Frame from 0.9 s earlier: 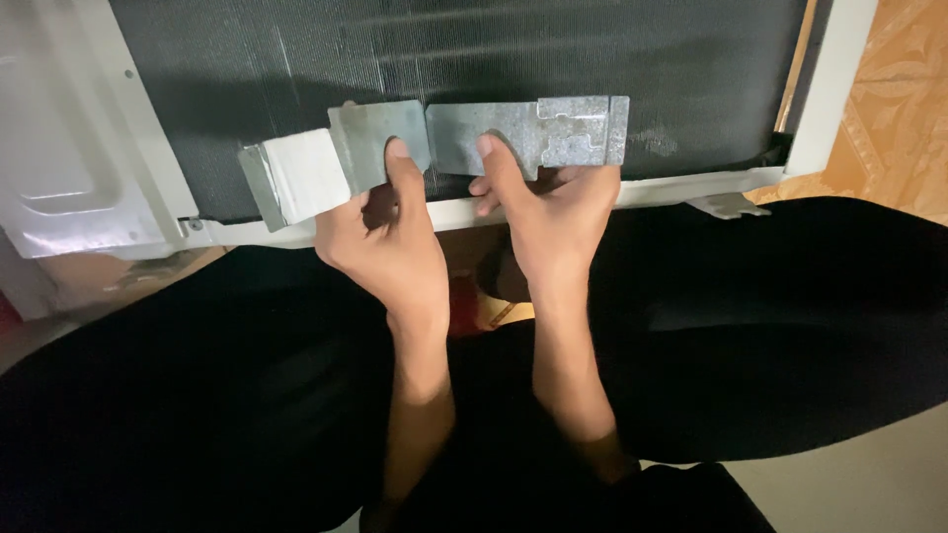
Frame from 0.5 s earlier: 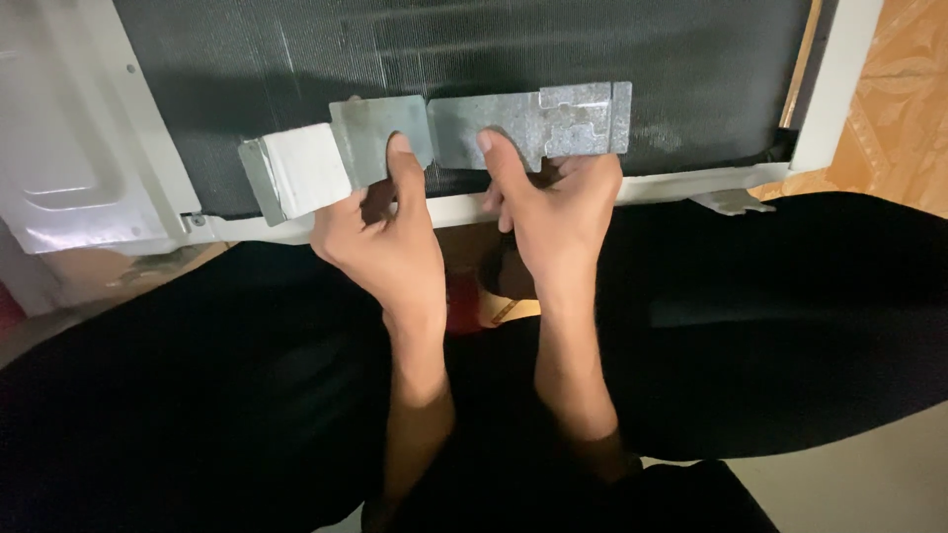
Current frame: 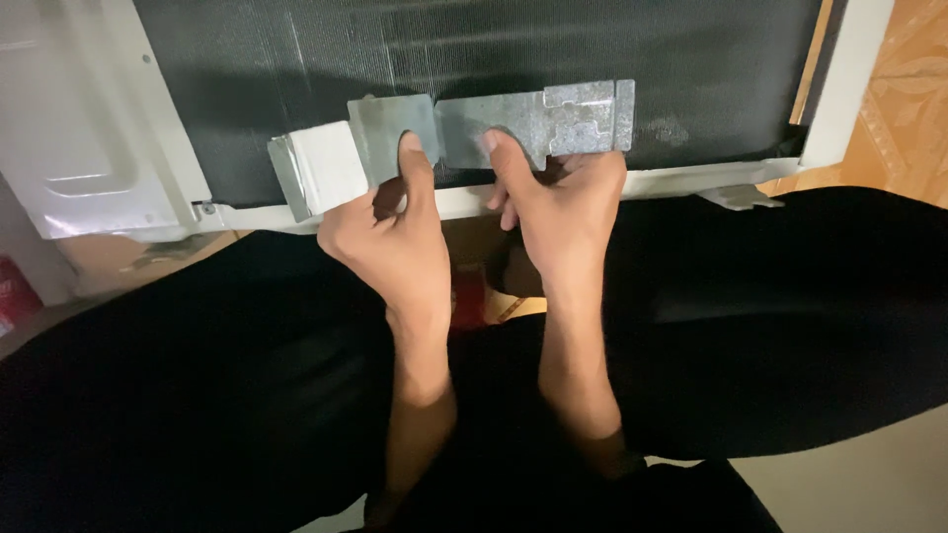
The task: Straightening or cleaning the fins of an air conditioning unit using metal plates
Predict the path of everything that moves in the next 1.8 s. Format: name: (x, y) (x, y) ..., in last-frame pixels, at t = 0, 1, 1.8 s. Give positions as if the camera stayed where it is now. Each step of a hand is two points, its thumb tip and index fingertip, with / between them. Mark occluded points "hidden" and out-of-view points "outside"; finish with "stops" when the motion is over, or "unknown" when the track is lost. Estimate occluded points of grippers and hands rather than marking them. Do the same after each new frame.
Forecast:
bent metal plate with white pad: (355, 151) (366, 158) (382, 161)
left hand: (407, 146)/(406, 180) (410, 151)/(411, 204) (421, 158)/(417, 188)

